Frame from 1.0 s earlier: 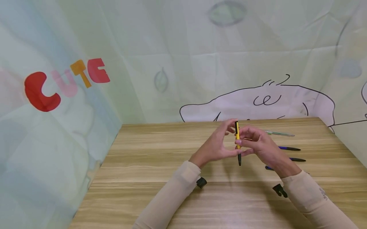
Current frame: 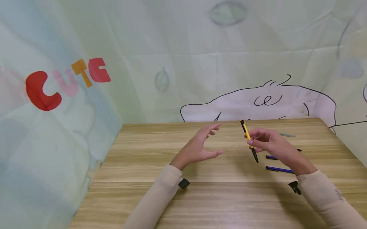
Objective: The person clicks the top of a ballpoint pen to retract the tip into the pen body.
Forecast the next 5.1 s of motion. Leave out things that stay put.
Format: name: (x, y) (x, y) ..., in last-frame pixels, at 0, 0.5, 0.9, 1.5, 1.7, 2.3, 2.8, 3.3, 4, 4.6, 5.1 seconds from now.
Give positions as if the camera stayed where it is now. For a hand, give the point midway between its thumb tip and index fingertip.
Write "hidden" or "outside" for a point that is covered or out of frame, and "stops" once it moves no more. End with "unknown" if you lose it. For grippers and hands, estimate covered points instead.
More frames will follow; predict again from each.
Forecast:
yellow and black pen: (250, 141) (258, 139) (264, 138) (274, 137) (276, 136) (280, 134) (281, 133) (282, 133) (283, 135) (281, 137) (279, 139)
left hand: (215, 137) (202, 138) (194, 140) (184, 141) (182, 141) (177, 142) stops
right hand: (239, 140) (246, 139) (253, 137) (263, 135) (265, 134) (268, 132) (269, 131) (270, 131) (271, 134) (269, 138) (267, 140)

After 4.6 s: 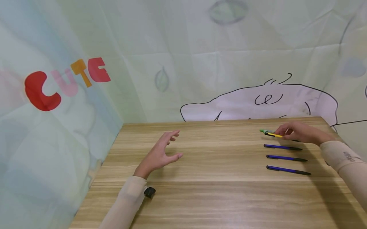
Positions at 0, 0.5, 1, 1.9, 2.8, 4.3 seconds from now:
right hand: (269, 137) (268, 139) (267, 139) (269, 140) (269, 139) (271, 147)

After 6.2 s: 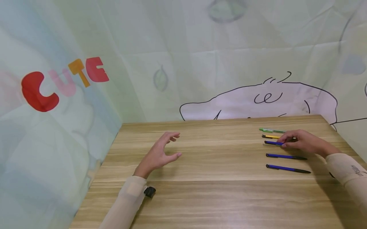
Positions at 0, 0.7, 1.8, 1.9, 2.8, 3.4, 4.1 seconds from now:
blue and black pen: (282, 144) (284, 140) (286, 139) (286, 139) (281, 139) (276, 138) (267, 139)
right hand: (271, 143) (273, 140) (273, 138) (272, 137) (268, 136) (264, 133) (255, 136)

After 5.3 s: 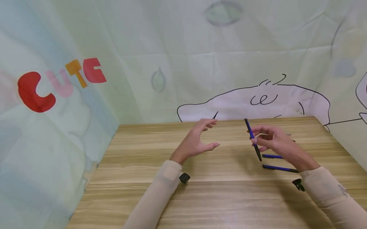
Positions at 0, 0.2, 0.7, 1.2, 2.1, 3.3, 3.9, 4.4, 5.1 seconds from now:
blue and black pen: (253, 139) (251, 139) (246, 140) (242, 141) (234, 142) stops
left hand: (211, 132) (213, 132) (218, 132) (223, 132) stops
right hand: (242, 137) (240, 137) (236, 137) (231, 138) (224, 138) stops

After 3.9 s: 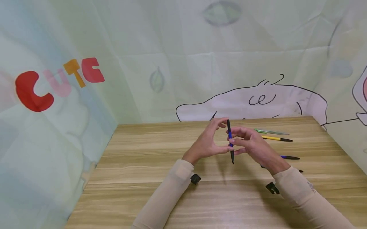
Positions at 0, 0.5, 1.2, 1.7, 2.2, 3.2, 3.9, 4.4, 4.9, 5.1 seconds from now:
blue and black pen: (231, 141) (231, 141) (231, 141) (231, 141) (230, 142) (231, 143) (238, 143) (243, 142) (248, 142) (252, 142)
left hand: (223, 133) (224, 133) (224, 133) (224, 133) (223, 134) (220, 134) (214, 135) (206, 136) (197, 137) (193, 138)
right hand: (220, 137) (221, 136) (221, 136) (221, 136) (220, 137) (222, 139) (227, 139) (233, 138) (238, 140) (241, 140)

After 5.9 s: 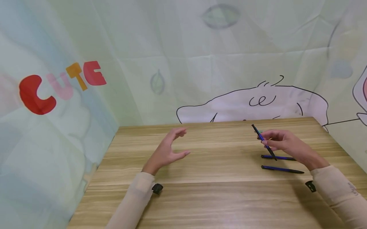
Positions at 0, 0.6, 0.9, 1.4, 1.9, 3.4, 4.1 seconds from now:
blue and black pen: (264, 142) (269, 142) (270, 142) (273, 143) (275, 143) (278, 147) (276, 147)
left hand: (181, 140) (175, 141) (173, 142) (170, 143) (169, 144) unknown
right hand: (254, 139) (257, 140) (258, 141) (261, 142) (263, 142) (267, 147) (264, 147)

